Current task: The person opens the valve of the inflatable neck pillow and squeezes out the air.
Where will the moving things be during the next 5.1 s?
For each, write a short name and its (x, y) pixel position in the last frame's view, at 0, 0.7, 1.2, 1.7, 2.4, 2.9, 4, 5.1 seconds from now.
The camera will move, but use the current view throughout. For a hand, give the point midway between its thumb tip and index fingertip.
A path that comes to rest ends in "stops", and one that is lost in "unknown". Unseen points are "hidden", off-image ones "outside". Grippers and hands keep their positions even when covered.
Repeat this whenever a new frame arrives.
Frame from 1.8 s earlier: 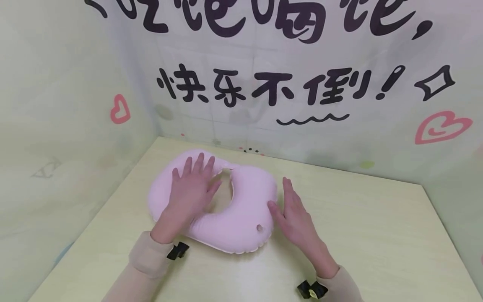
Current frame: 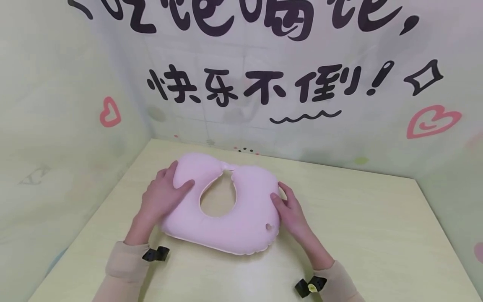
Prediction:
pink inflatable neck pillow: (219, 218) (238, 221) (252, 224) (265, 226) (278, 225) stops
left hand: (177, 171) (194, 175) (205, 178) (215, 181) (227, 184) (228, 181) (248, 189) (247, 190)
right hand: (267, 188) (286, 187) (300, 189) (314, 189) (326, 186) (337, 193) (334, 221) (337, 223)

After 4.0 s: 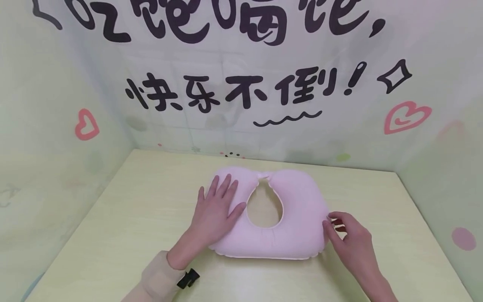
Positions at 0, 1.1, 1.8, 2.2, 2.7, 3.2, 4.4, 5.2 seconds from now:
right hand: (319, 220) (322, 221) (324, 219) (323, 218) (323, 220) (323, 220) (329, 190) (298, 166)

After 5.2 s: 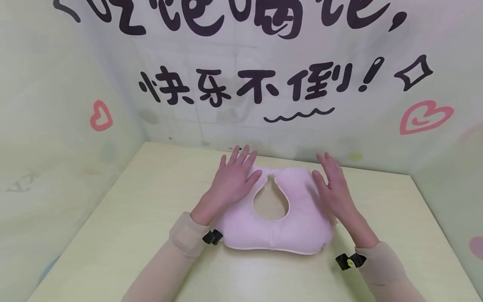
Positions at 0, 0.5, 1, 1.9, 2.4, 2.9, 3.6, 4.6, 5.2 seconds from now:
left hand: (251, 161) (253, 169) (252, 174) unknown
right hand: (308, 164) (286, 174) (282, 181) (282, 183) (281, 183) (287, 171) (283, 187) (281, 195) unknown

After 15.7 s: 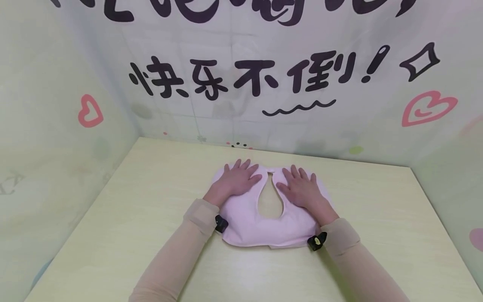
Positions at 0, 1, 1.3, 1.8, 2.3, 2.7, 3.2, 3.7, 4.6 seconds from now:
left hand: (252, 170) (251, 170) (248, 167) (251, 163) (253, 175) (253, 179) stops

